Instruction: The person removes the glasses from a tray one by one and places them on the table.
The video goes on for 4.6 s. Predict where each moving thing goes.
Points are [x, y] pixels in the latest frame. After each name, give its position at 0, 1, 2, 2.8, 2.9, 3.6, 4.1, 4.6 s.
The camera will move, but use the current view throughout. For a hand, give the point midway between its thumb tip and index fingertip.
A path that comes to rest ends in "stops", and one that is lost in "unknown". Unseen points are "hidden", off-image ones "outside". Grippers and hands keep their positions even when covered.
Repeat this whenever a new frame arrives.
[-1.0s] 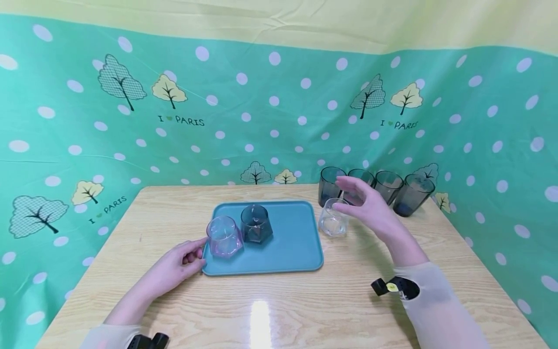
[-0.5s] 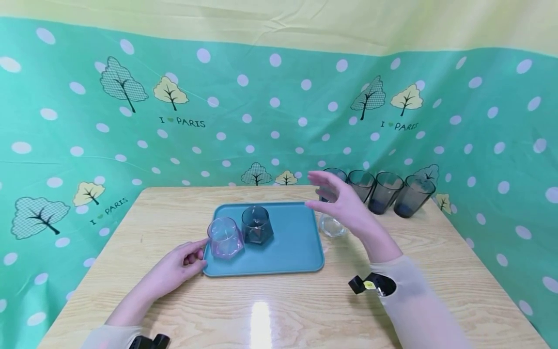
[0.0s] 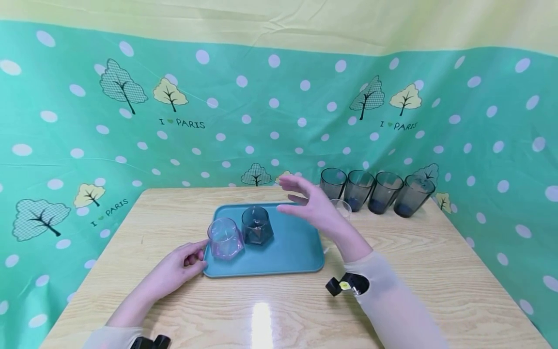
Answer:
right hand: [275, 192] [251, 207] [248, 219] stops

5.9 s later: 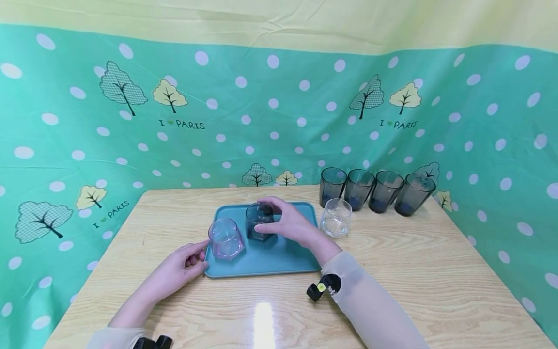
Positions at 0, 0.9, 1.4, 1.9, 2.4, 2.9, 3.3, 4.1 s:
short smoky gray faceted glass: [260, 222] [271, 212] [298, 200] [331, 191] [356, 187] [371, 191] [377, 198] [373, 210]
right hand: [251, 214] [265, 204] [295, 191] [332, 181] [357, 176] [371, 181] [377, 188] [372, 201]

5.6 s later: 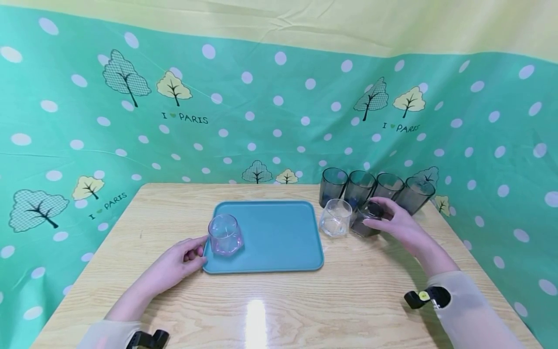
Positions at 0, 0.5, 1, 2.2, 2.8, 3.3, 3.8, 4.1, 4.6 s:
right hand: [367, 211] [367, 213] [367, 213] [358, 191] [318, 192] [284, 200] [256, 208] [243, 213] [228, 219]

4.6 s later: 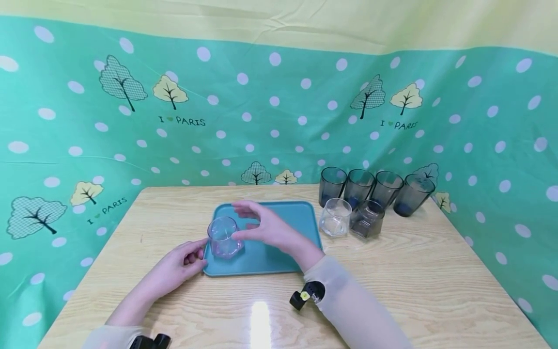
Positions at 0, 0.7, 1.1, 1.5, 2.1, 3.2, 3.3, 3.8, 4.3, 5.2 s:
right hand: [227, 220] [219, 228] stops

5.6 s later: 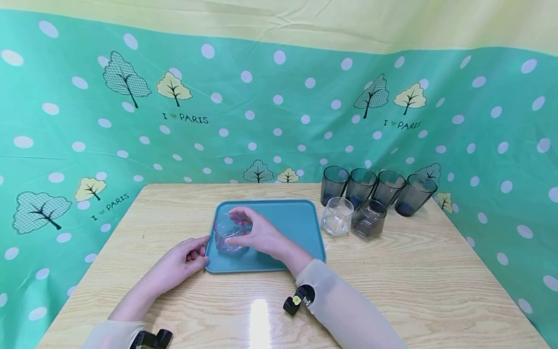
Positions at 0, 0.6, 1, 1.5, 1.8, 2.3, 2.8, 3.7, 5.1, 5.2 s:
short purple faceted glass: [230, 234] [232, 232] [236, 228] [245, 221] [255, 217] [282, 207] [313, 201] [360, 193] [412, 201] [412, 202]
right hand: [222, 228] [224, 226] [229, 220] [238, 215] [248, 211] [277, 202] [311, 194] [361, 184] [417, 194] [418, 194]

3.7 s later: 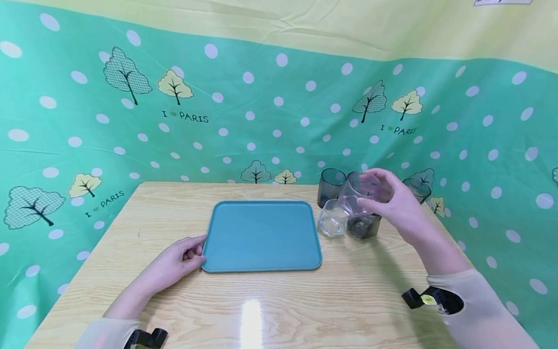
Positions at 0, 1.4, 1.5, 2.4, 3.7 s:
short purple faceted glass: [358, 195] [408, 204] [408, 205] [402, 221] [397, 225]
right hand: [359, 186] [413, 197] [414, 198] [405, 214] [399, 218]

